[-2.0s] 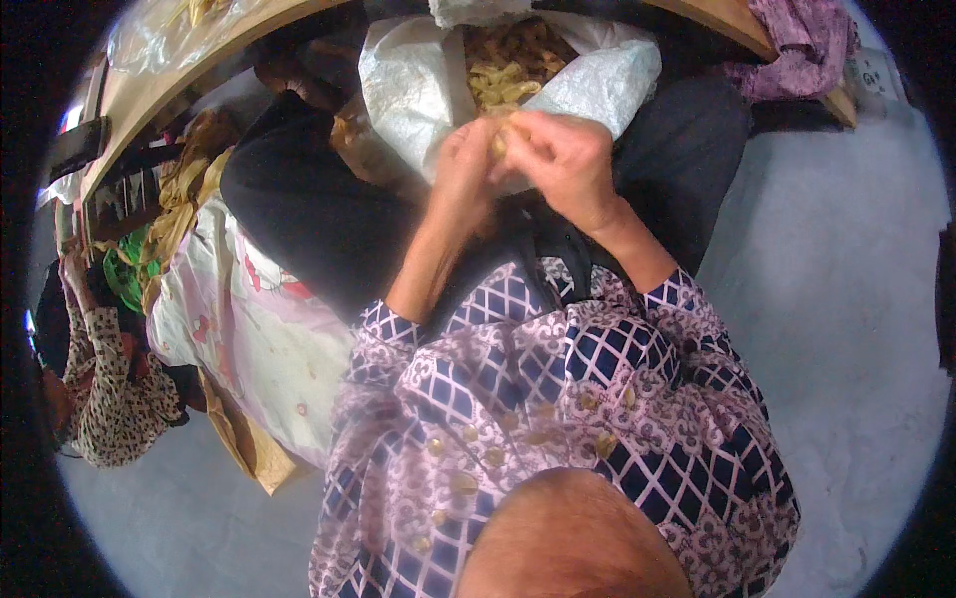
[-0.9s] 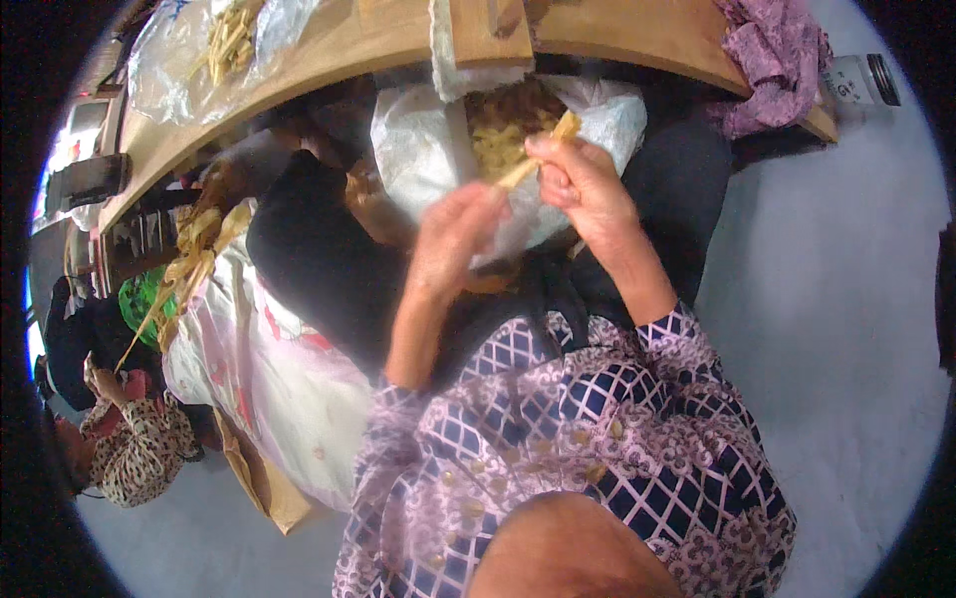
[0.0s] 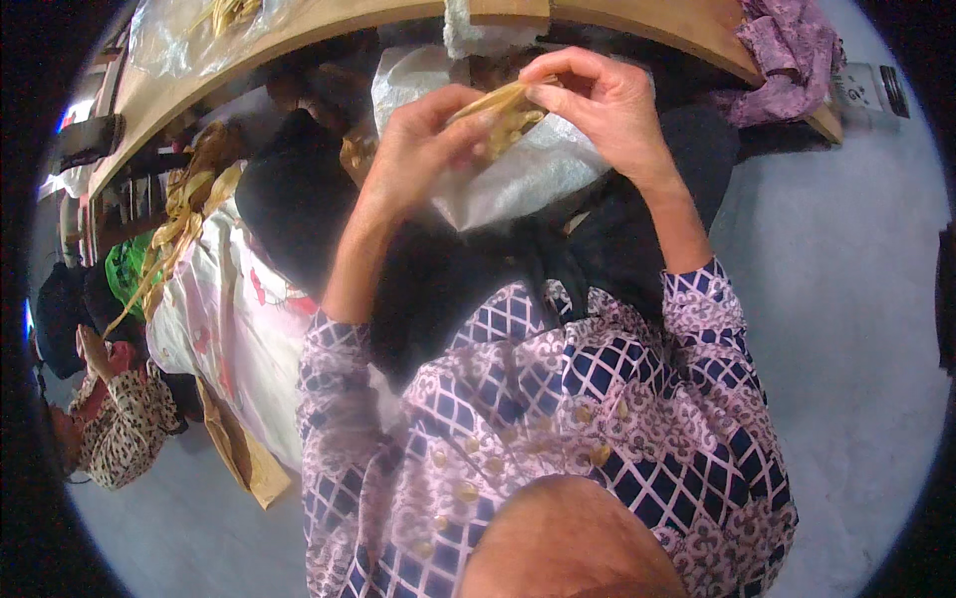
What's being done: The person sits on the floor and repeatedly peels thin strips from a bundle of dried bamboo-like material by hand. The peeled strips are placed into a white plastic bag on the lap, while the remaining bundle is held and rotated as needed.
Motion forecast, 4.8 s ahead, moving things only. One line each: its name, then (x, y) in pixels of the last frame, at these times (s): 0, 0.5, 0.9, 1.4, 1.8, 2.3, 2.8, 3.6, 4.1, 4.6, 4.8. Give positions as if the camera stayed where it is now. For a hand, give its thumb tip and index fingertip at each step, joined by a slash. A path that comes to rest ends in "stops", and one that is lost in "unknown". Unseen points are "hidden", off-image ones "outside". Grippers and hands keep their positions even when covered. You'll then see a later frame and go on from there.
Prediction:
pale yellow dried strip: (490, 102) (538, 160) (551, 129) (528, 135) (517, 132) (518, 147) (521, 153) (503, 74) (508, 123) (530, 151) (516, 206)
left hand: (491, 120)/(498, 112) (512, 181)/(515, 166) (512, 143)/(533, 156) (498, 138)/(518, 141) (521, 144)/(515, 145) (489, 157)/(504, 176) (488, 160)/(496, 182) (499, 93)/(495, 83) (485, 144)/(489, 131) (495, 168)/(496, 154) (488, 159)/(484, 168)
right hand: (537, 94)/(527, 78) (566, 132)/(558, 141) (526, 163)/(497, 151) (517, 147)/(515, 115) (522, 145)/(518, 128) (544, 120)/(534, 107) (549, 131)/(538, 132) (526, 78)/(549, 36) (556, 93)/(539, 75) (549, 129)/(547, 133) (527, 230)/(510, 234)

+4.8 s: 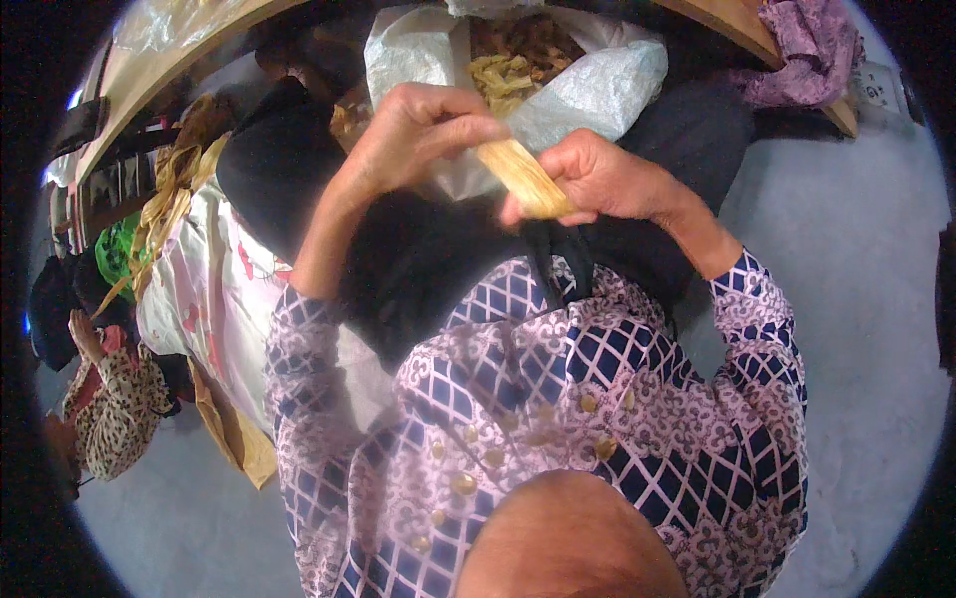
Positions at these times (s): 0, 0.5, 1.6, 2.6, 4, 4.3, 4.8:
pale yellow dried strip: (523, 176) (520, 131) (502, 153) (504, 129) (485, 68) (543, 75) (518, 145)
left hand: (493, 124)/(488, 134) (511, 125)/(566, 135) (491, 98)/(496, 117) (481, 125)/(490, 152) (483, 53)/(507, 67) (522, 84)/(523, 77) (476, 139)/(471, 131)
right hand: (536, 202)/(515, 206) (517, 147)/(503, 132) (541, 90)/(535, 79) (518, 110)/(519, 109) (500, 64)/(487, 48) (515, 37)/(526, 55) (549, 139)/(544, 141)

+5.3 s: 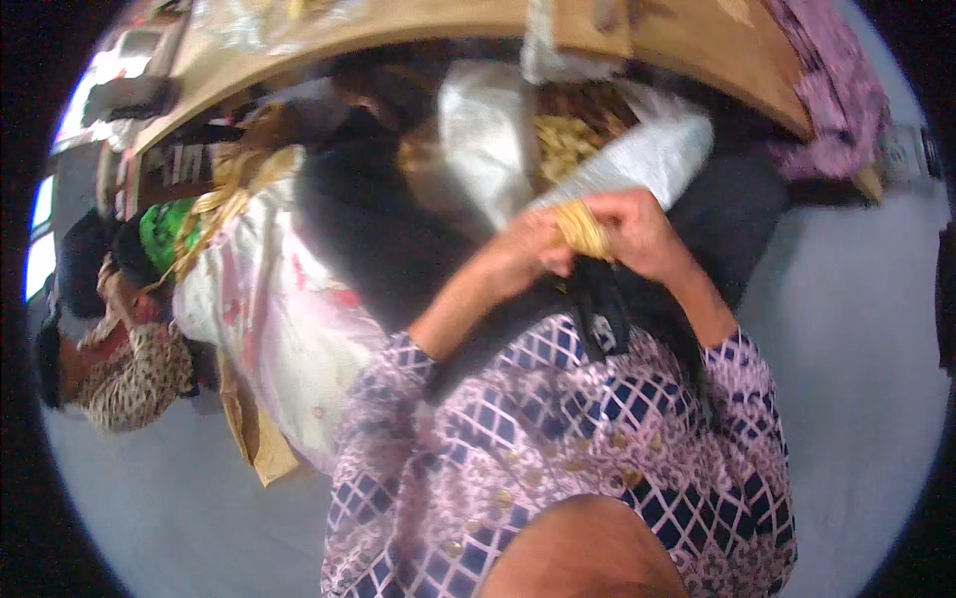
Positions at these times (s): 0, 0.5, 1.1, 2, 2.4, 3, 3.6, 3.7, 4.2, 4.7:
pale yellow dried strip: (580, 229) (571, 228) (559, 162) (551, 187) (560, 182) (571, 172) (595, 186) (584, 190) (589, 167) (587, 1)
left hand: (564, 223)/(577, 228) (580, 232)/(590, 231) (534, 159)/(549, 155) (527, 172)/(532, 160) (544, 179)/(553, 163) (528, 177)/(538, 209) (554, 202)/(559, 226) (547, 195)/(552, 218) (548, 176)/(557, 198) outside/(550, 0)
right hand: (577, 237)/(561, 226) (573, 233)/(568, 211) (561, 172)/(566, 162) (563, 193)/(568, 184) (569, 185)/(562, 175) (601, 154)/(595, 155) (567, 199)/(566, 194) (582, 185)/(583, 187) (579, 166)/(584, 161) outside

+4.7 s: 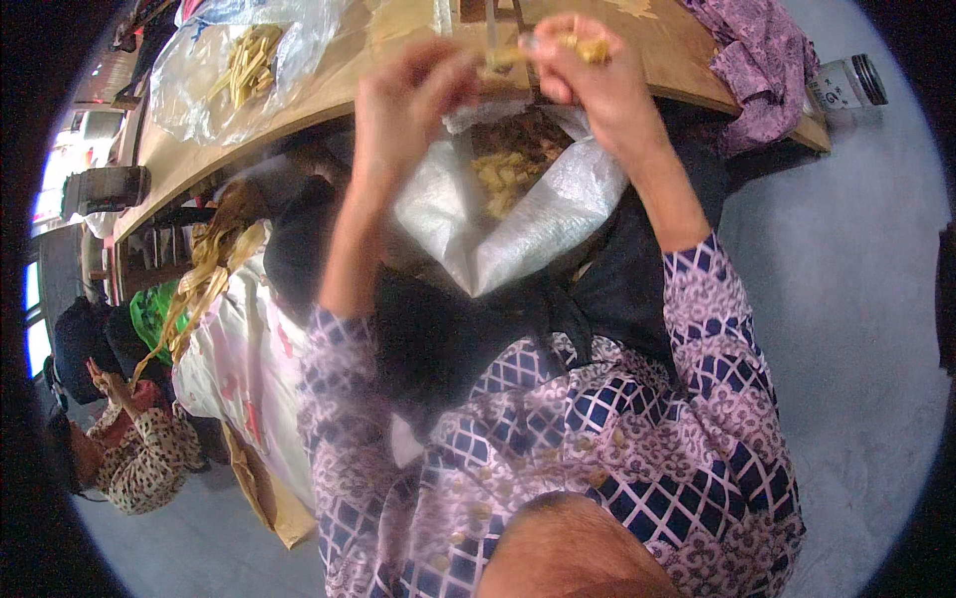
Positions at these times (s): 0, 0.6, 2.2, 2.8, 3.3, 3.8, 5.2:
pale yellow dried strip: (508, 57) (342, 54) hidden hidden hidden hidden hidden
pale yellow dried strip: hidden hidden (354, 171) (484, 270) (496, 215) (518, 220) (502, 221)
left hand: (467, 58)/(472, 62) (326, 66)/(342, 60) (361, 187)/(368, 191) (400, 293)/(410, 266) (482, 230)/(489, 212) (512, 230)/(506, 222) (511, 215)/(525, 210)
right hand: (532, 46)/(532, 41) (556, 125)/(565, 138) (465, 224)/(454, 200) (577, 270)/(582, 264) (525, 228)/(528, 217) (540, 208)/(536, 221) (508, 233)/(500, 212)

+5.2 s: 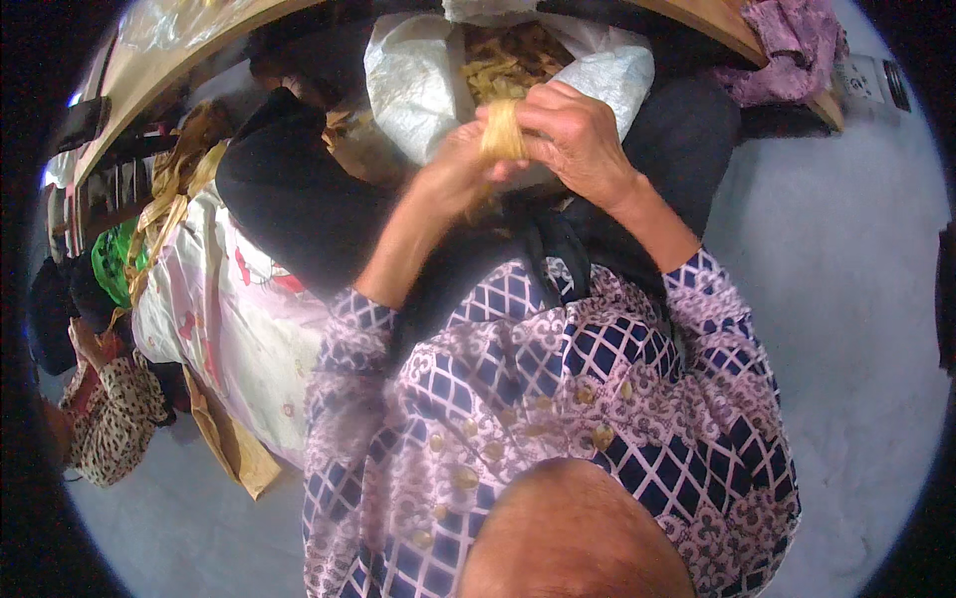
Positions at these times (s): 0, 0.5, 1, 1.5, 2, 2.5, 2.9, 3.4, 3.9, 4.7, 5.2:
pale yellow dried strip: (502, 130) (503, 112) (477, 98) (481, 116) (493, 100) (497, 105) outside (502, 11) (538, 93) (509, 131) (509, 101)
left hand: (513, 125)/(528, 124) (476, 109)/(490, 108) (484, 100)/(458, 88) (465, 94)/(475, 95) (460, 116)/(474, 123) (464, 112)/(466, 158) outside/(463, 22) (486, 29)/(482, 39) (519, 124)/(515, 103) (503, 129)/(520, 131) (488, 99)/(505, 103)
right hand: (509, 143)/(502, 118) (501, 114)/(495, 110) (486, 112)/(480, 101) (488, 110)/(483, 107) (530, 71)/(523, 74) (516, 80)/(520, 75) outside (549, 16)/outside (538, 52)/(530, 40) (504, 144)/(487, 128) (517, 110)/(515, 93)

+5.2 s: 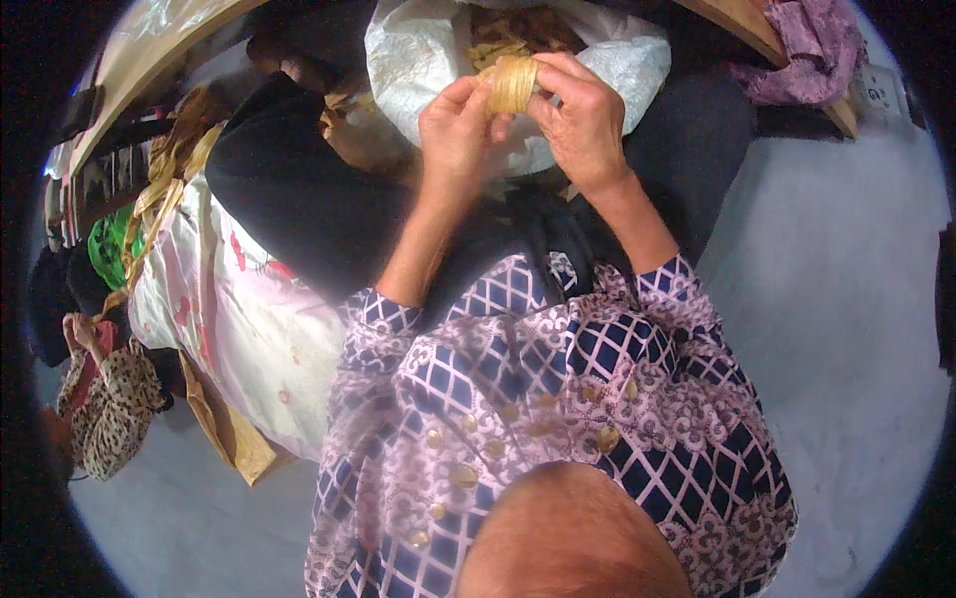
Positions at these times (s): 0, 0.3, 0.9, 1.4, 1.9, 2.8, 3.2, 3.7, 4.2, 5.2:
pale yellow dried strip: (511, 85) (505, 91) (538, 89) (513, 106) (423, 31) (546, 98) (533, 137) (504, 113) (505, 73) (527, 85)
left hand: (488, 83)/(506, 88) (509, 101)/(503, 102) (509, 106)/(519, 125) (483, 116)/(492, 142) outside (530, 112)/(537, 93) (493, 99)/(497, 112) (514, 111)/(532, 117) (500, 81)/(508, 100) (493, 103)/(505, 123)
right hand: (519, 95)/(517, 76) (510, 109)/(511, 94) (570, 58)/(565, 51) (532, 86)/(539, 92) outside (531, 73)/(544, 89) (527, 165)/(507, 168) (503, 121)/(493, 96) (506, 97)/(509, 83) (509, 89)/(511, 86)

